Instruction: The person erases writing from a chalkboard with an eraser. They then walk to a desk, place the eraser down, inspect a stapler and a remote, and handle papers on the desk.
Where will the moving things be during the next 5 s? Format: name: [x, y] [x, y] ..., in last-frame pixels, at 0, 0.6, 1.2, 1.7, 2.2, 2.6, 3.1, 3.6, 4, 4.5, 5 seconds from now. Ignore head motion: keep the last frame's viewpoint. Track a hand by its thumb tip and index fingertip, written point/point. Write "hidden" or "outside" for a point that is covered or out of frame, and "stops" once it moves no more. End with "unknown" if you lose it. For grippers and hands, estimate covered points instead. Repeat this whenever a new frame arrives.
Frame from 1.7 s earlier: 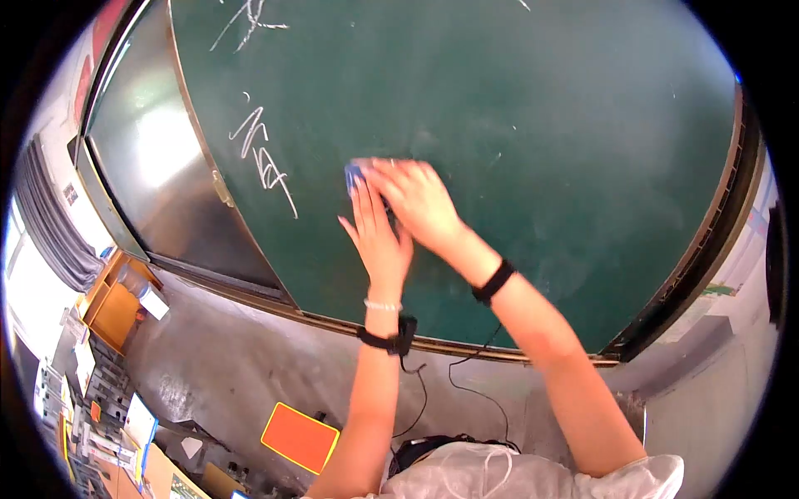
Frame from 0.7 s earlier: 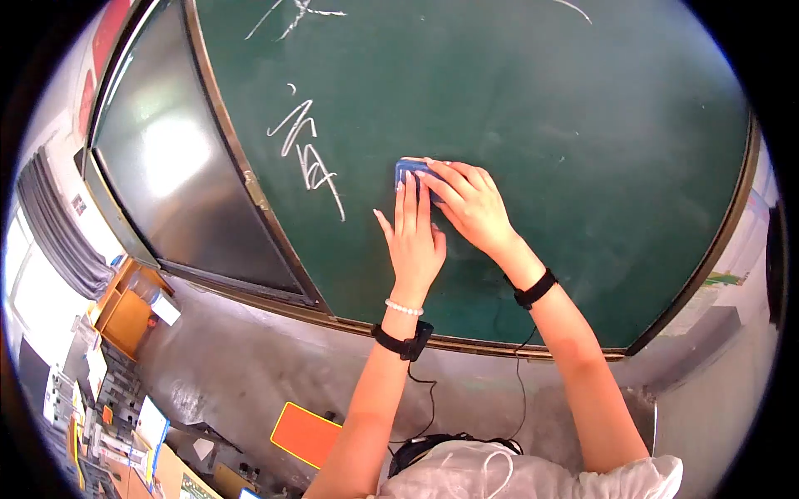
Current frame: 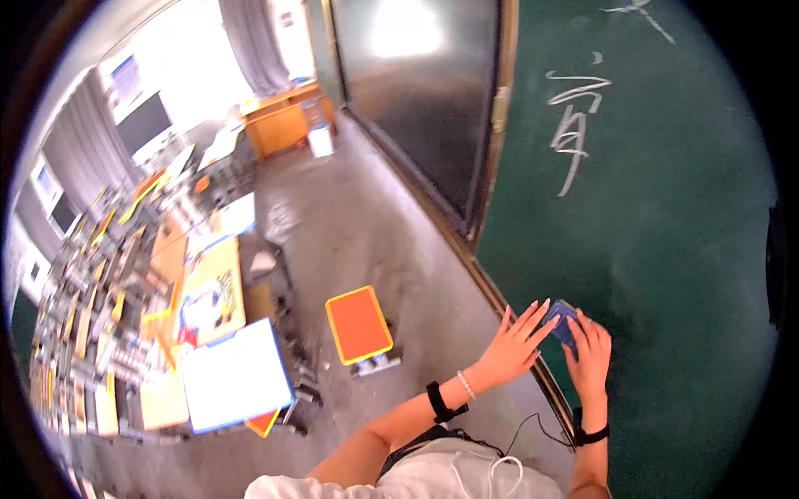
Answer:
blue chalkboard eraser with white felt: [563, 323] [454, 408] [481, 403] [450, 413] [450, 418] [467, 408] [518, 358] [528, 272] [515, 273] [546, 185] [585, 65]
left hand: [534, 351]/[556, 317] [451, 422]/[439, 393] [472, 420]/[466, 390] [446, 426]/[436, 397] [448, 432]/[437, 404] [461, 422]/[457, 393] [500, 364]/[517, 338] [508, 282]/[525, 251] [497, 280]/[515, 249] [527, 198]/[544, 161] [570, 85]/[566, 44]
right hand: [570, 348]/[572, 321] [472, 413]/[452, 389] [492, 413]/[480, 384] [466, 419]/[446, 394] [465, 428]/[447, 403] [480, 421]/[471, 392] [514, 374]/[530, 341] [541, 280]/[560, 242] [625, 266]/[646, 237] [554, 220]/[562, 171] [604, 89]/[593, 49]

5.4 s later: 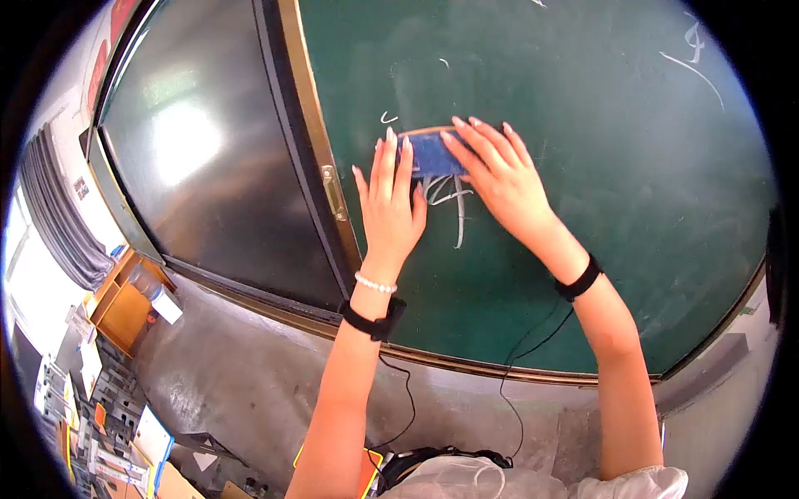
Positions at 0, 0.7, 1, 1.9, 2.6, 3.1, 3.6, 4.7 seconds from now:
blue chalkboard eraser with white felt: [432, 152] [432, 204] [420, 75] [440, 68] outside outside outside [471, 27]
left hand: [414, 187]/[405, 141] [415, 223]/[409, 188] [390, 110]/[382, 62] [435, 100]/[403, 44] [398, 111]/[378, 64] [412, 88]/[401, 33] outside [283, 23]/[288, 1]
right hand: [468, 178]/[448, 134] [468, 222]/[443, 191] [459, 90]/[435, 45] [477, 90]/[457, 48] outside outside unknown

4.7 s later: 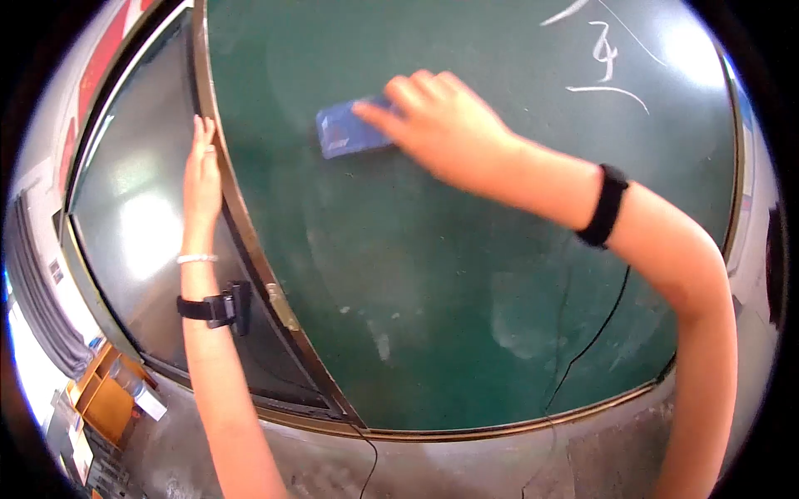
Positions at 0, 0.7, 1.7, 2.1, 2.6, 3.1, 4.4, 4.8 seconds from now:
blue chalkboard eraser with white felt: [360, 126] outside [592, 28] [588, 68] [635, 83] [657, 53] [639, 327] [621, 247]
left hand: [206, 144]/[210, 118] [237, 155]/[221, 126] [582, 55]/[576, 15] [566, 111]/[580, 66] [608, 114]/[620, 76] [639, 61]/[639, 27] outside [505, 473]/[491, 457]
right hand: [400, 122]/[373, 97] [505, 21]/outside [604, 62]/[595, 16] [608, 97]/[594, 51] [641, 113]/[643, 71] [662, 65]/[662, 36] [639, 344]/[656, 319] [623, 285]/[646, 249]

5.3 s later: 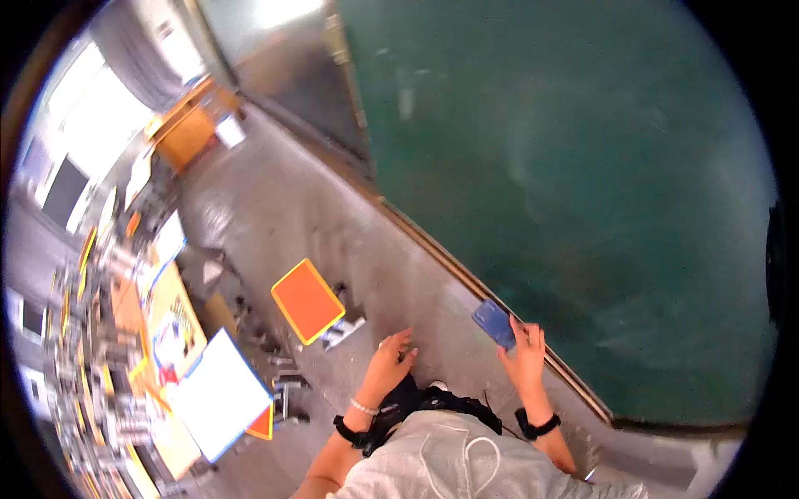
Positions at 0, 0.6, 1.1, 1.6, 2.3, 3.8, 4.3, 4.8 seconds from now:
blue chalkboard eraser with white felt: [497, 324] [334, 317] [300, 278] [228, 227] [210, 167] [154, 277] [156, 305] [172, 392]
left hand: [414, 355]/[411, 329] [330, 327]/[316, 297] [296, 292]/[288, 267] [209, 214]/[219, 214] [196, 168]/[208, 166] [148, 264]/[144, 284] [150, 291]/[148, 315] [168, 378]/[170, 390]
right hand: [501, 347]/[511, 318] [340, 323]/[324, 305] [294, 272]/[281, 258] [300, 196]/[298, 191] [251, 160]/[252, 159] [159, 260]/[156, 268] [150, 288]/[148, 295] [175, 336]/[173, 341]

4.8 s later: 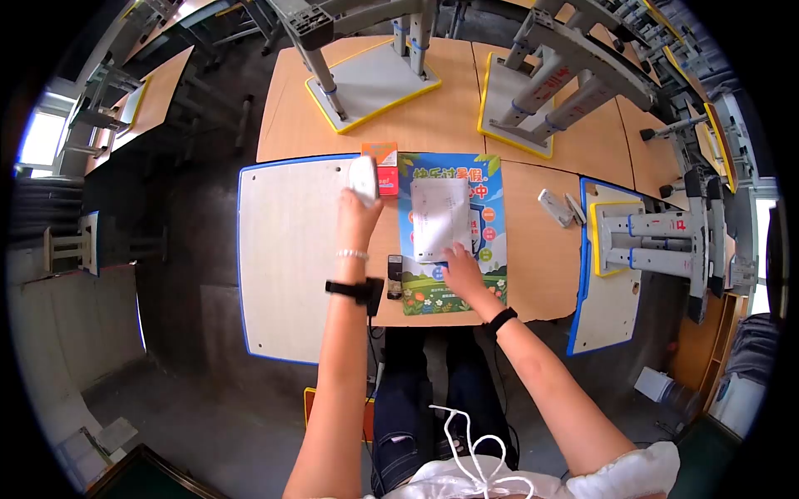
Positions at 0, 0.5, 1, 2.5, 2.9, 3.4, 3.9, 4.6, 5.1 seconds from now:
blue chalkboard eraser with white felt: [363, 181] [372, 164] stops
black remote with round silver button: [395, 276] [395, 276] [395, 276] hidden hidden [393, 275] [399, 269] [413, 288] [406, 283]
left hand: [379, 204]/[353, 195] [383, 182]/[347, 172] [439, 268]/[436, 232] [425, 279]/[426, 236] [427, 279]/[428, 238] [405, 294]/[387, 267] [387, 268]/[404, 260] [383, 261]/[399, 283] [394, 281]/[398, 272]
right hand: [446, 269]/[445, 251] [451, 285]/[454, 269] [440, 239]/[447, 208] [474, 233]/[504, 217] [462, 238]/[490, 214] [458, 238]/[485, 214] [459, 238]/[485, 214] [421, 278]/[423, 265] [408, 296]/[408, 295]

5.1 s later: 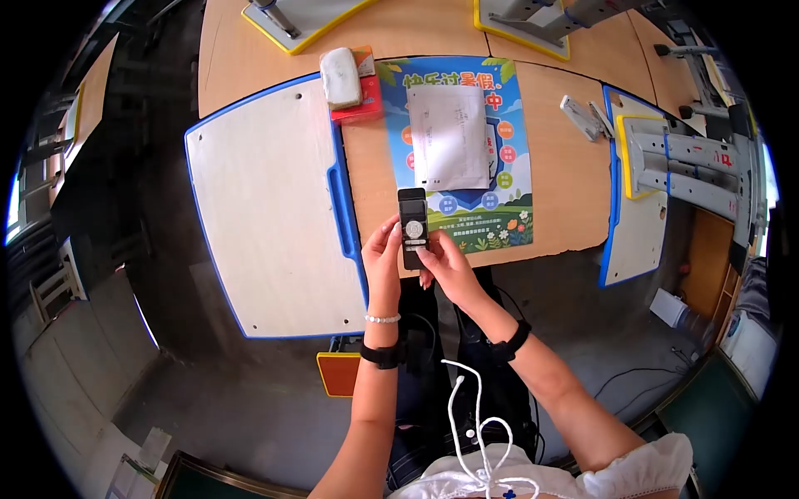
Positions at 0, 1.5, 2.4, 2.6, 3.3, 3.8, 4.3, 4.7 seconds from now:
black remote with round silver button: [413, 228] [355, 150] [354, 148] [354, 149] [355, 149] [356, 148] [360, 146] [363, 143]
white stapler: [582, 119] [582, 119] [581, 120] [581, 119] [581, 109] [578, 107] [575, 109] [541, 142]
left hand: [397, 228]/[399, 215] [365, 159]/[342, 149] [361, 159]/[340, 149] [360, 159]/[339, 149] [362, 159]/[341, 150] [361, 161]/[340, 148] [367, 156]/[336, 147] [495, 206]/[473, 160]
right hand: [419, 249]/[418, 245] [592, 127]/[602, 110] [596, 133]/[602, 133] [597, 132]/[605, 137] [579, 112]/[582, 100] [579, 110]/[582, 98] [574, 117]/[582, 107] [556, 168]/[569, 157]

